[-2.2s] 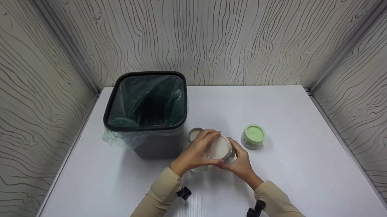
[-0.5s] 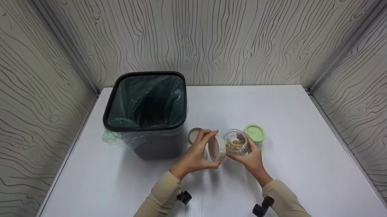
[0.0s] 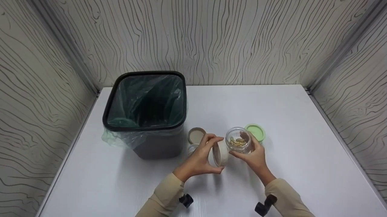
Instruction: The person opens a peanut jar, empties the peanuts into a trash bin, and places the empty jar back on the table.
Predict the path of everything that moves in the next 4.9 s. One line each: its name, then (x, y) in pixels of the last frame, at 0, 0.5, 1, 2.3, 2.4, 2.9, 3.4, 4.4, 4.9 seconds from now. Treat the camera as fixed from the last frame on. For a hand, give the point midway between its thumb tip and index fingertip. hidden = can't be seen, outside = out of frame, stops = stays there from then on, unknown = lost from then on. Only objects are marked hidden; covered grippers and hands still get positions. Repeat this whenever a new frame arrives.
beige jar lid: (220, 153) (224, 158) (225, 161) (228, 164) (228, 163) (227, 161) stops
left hand: (228, 158) (232, 163) (235, 165) (234, 167) (233, 166) (231, 164) (231, 163) (227, 164) (227, 165)

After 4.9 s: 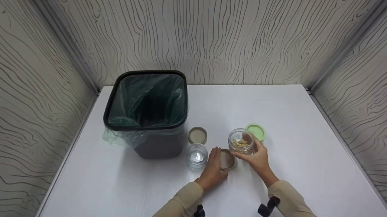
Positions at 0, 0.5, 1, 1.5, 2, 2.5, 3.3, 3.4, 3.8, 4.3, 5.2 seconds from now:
left hand: (227, 165) (231, 165) (230, 163) (222, 160) (210, 155) (201, 158) (170, 144) (166, 142) (143, 126) (129, 115) (112, 105)

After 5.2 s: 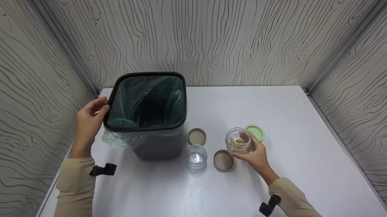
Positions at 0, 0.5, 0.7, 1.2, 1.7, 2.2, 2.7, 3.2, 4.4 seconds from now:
clear plastic jar: (238, 142) (236, 142) (236, 142) (234, 142) (231, 140) (229, 136) (227, 132) (225, 123) (215, 107)
right hand: (244, 147) (242, 147) (241, 147) (240, 147) (237, 145) (233, 141) (230, 138) (228, 129) (219, 113)

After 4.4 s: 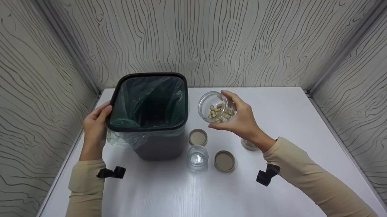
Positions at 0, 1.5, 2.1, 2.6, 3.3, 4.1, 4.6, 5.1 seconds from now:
clear plastic jar: (216, 108) (202, 98) (197, 94) (193, 90) (188, 93) (183, 93) stops
right hand: (220, 114) (206, 103) (201, 97) (197, 94) (192, 93) (188, 90) stops

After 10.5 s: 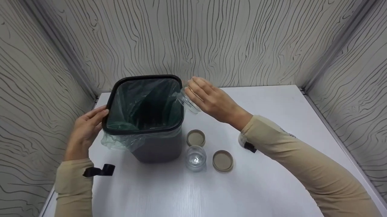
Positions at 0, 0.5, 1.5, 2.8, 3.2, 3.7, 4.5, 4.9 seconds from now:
clear plastic jar: (193, 98) (199, 101) (207, 108) (214, 121) (215, 126) (218, 124) (218, 130) (218, 132)
left hand: (114, 114) (114, 114) (108, 117) (101, 142) (109, 151) (131, 163) (156, 170) (170, 176)
right hand: (196, 96) (203, 99) (210, 107) (218, 125) (220, 130) (223, 128) (223, 134) (222, 137)

